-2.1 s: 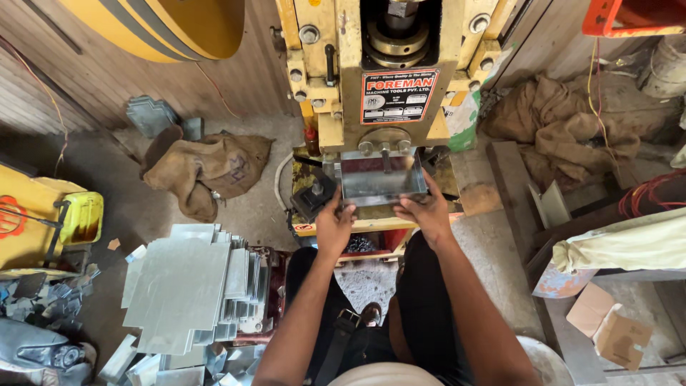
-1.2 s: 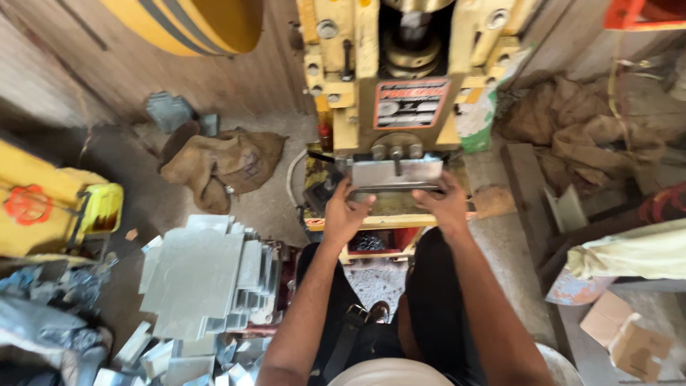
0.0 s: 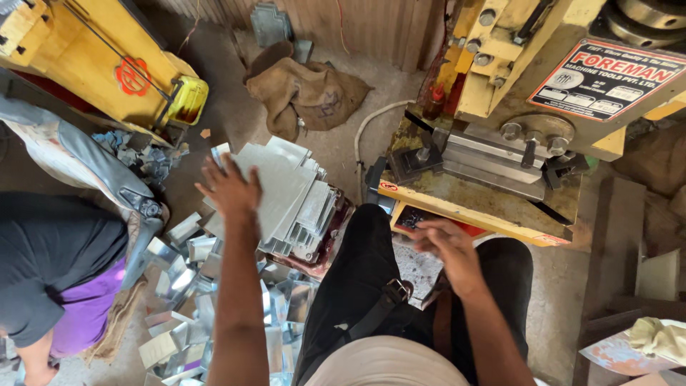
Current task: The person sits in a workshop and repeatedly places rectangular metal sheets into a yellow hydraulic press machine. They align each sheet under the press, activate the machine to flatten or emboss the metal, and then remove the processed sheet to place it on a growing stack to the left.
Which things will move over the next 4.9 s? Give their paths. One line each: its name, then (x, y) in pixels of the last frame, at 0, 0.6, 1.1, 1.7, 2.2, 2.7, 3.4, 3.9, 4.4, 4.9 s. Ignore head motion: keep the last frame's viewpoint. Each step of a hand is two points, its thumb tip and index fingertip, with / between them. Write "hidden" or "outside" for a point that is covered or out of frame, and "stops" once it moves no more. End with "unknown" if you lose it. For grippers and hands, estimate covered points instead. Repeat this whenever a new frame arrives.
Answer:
notched galvanized metal sheet: (268, 188) (251, 191) (268, 188) (335, 200) (473, 235) (486, 211) (500, 193) (496, 211) (487, 201) (484, 197)
left hand: (251, 165)/(223, 152) (223, 155)/(202, 159) (317, 217)/(280, 188) (336, 230)/(336, 210) (438, 213)/(440, 200) (435, 216)/(438, 215) (418, 195)/(439, 203) (452, 229)/(456, 208) (433, 214)/(438, 214) (421, 200)/(434, 204)
right hand: (434, 229)/(422, 226) (505, 261)/(495, 255) (464, 256)/(454, 252) (448, 260)/(440, 251) (508, 276)/(503, 259) (514, 251)/(535, 232) (590, 236)/(546, 216) (484, 312)/(453, 302) (520, 250)/(535, 228) (544, 237)/(530, 223)

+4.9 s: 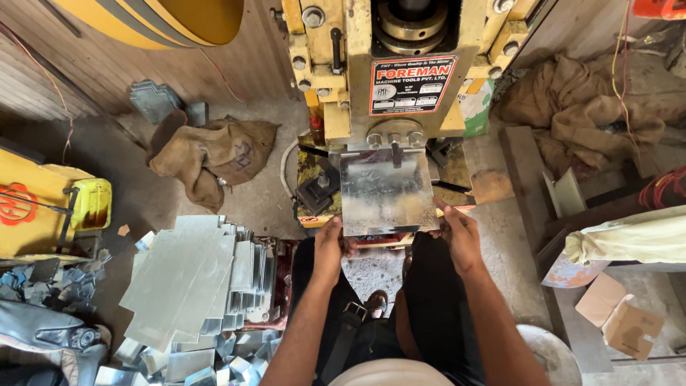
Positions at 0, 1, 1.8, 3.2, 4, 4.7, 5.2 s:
notched galvanized metal sheet: (387, 193) (388, 187) (382, 187) (386, 175) (397, 179) (272, 283) hidden
left hand: (336, 218)/(351, 216) (359, 217)/(353, 200) (363, 253)/(378, 252) (359, 202)/(342, 181) (376, 204)/(353, 179) (353, 275)/(353, 267) (177, 258)/(133, 252)
right hand: (446, 208)/(434, 199) (397, 218)/(398, 213) (393, 215)/(388, 219) (409, 204)/(432, 168) (414, 198)/(430, 177) (324, 275)/(312, 257) (352, 253)/(342, 247)

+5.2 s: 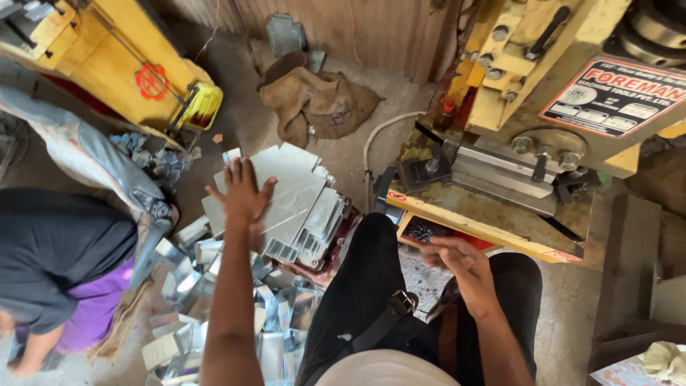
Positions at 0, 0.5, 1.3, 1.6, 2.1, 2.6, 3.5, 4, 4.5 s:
notched galvanized metal sheet: (273, 191) (279, 189) (488, 244) (499, 229) (506, 217) (518, 204) (508, 226) (502, 208) (519, 203)
left hand: (275, 179)/(243, 157) (273, 180)/(226, 140) (444, 226)/(442, 224) (449, 230)/(451, 229) (446, 209)/(451, 212) (445, 202)/(461, 202) (453, 232)/(457, 226) (443, 206)/(453, 209) (444, 199)/(466, 214)
right hand: (445, 251)/(434, 241) (472, 264)/(461, 256) (508, 285)/(507, 270) (527, 268)/(551, 246) (568, 252)/(552, 233) (579, 228)/(552, 218) (536, 269)/(552, 253) (556, 244)/(540, 243) (568, 221)/(548, 216)

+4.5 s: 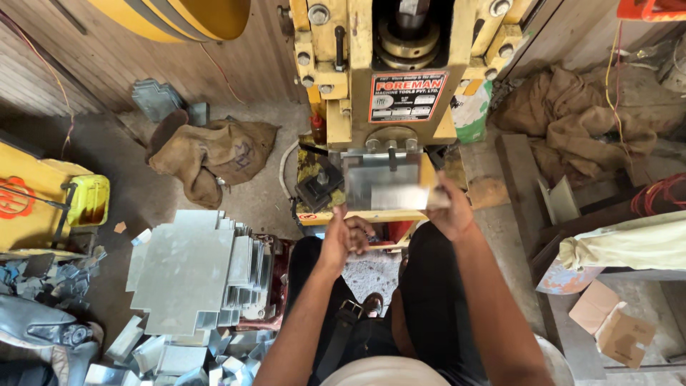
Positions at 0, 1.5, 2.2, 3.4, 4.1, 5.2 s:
notched galvanized metal sheet: (394, 184) (385, 174) (390, 188) (386, 183) (169, 380) hidden
notched galvanized metal sheet: (184, 271) (184, 271) (184, 271) (184, 271) (184, 271) (337, 249)
left hand: (332, 210)/(361, 212) (393, 181)/(402, 196) (363, 221)/(346, 199) (364, 216)/(347, 191) (289, 251)/(287, 241) (294, 236)/(295, 245)
right hand: (441, 179)/(427, 182) (431, 209)/(411, 212) (414, 210)/(427, 184) (430, 197)/(432, 178) (315, 289)/(303, 288) (388, 305)/(382, 261)

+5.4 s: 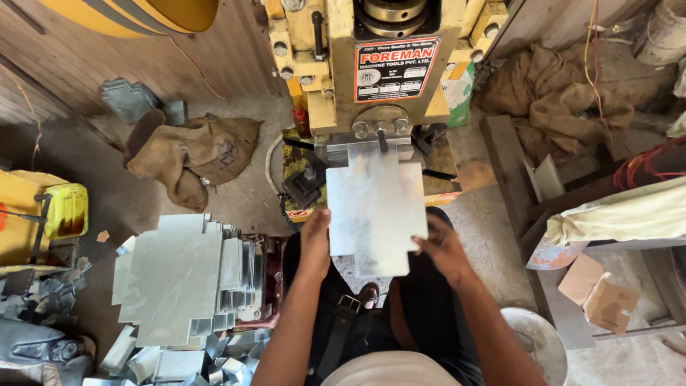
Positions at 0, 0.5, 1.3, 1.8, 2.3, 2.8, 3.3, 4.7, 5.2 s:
notched galvanized metal sheet: (376, 209) (378, 192) (380, 172) (372, 189) (378, 181) (382, 185) (389, 170) (378, 162) (394, 201)
left hand: (329, 212)/(335, 214) (341, 215)/(347, 208) (332, 199)/(350, 191) (356, 223)/(348, 200) (340, 216)/(345, 209) (324, 212)/(345, 212) (341, 205)/(363, 196) (379, 173)/(390, 193) (342, 200)/(358, 209)
right hand: (410, 239)/(412, 218) (424, 199)/(424, 183) (440, 168)/(429, 168) (427, 229)/(417, 225) (421, 206)/(428, 185) (443, 192)/(422, 186) (447, 168)/(431, 164) (410, 200)/(400, 206) (442, 181)/(427, 175)

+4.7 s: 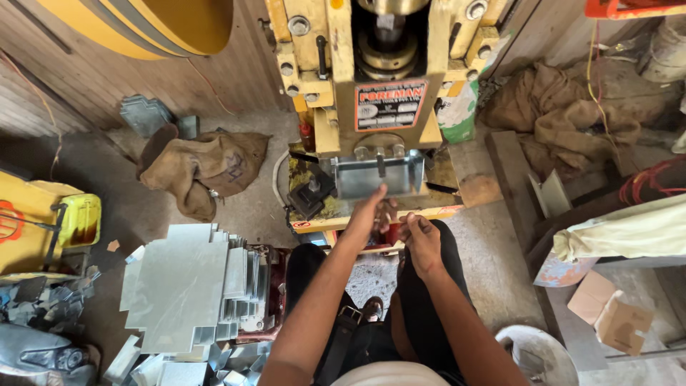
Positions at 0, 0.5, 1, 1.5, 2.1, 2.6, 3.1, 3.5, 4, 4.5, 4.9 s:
notched galvanized metal sheet: (379, 178) (396, 217) (380, 181) (378, 177) (366, 222) outside hidden hidden hidden hidden hidden
notched galvanized metal sheet: (178, 285) (178, 285) (178, 285) (178, 285) (178, 285) (178, 285) (131, 289) (189, 251) (384, 220) (381, 203) (383, 199)
left hand: (381, 188)/(393, 208) (345, 215)/(360, 223) (354, 207)/(337, 185) (349, 199)/(326, 188) (350, 273)/(340, 251) (246, 248)/(231, 245) (126, 283)/(75, 303) (167, 276)/(161, 285) (342, 219)/(345, 216) (345, 222)/(350, 213) (327, 210)/(349, 210)
right hand: (413, 216)/(402, 222) (444, 198)/(430, 191) (401, 201)/(421, 177) (400, 199)/(428, 173) (420, 214)/(423, 208) (319, 297)/(306, 287) (378, 271)/(368, 267) (380, 274)/(372, 265) (420, 234)/(425, 215) (425, 208)/(427, 193) (447, 198)/(429, 190)

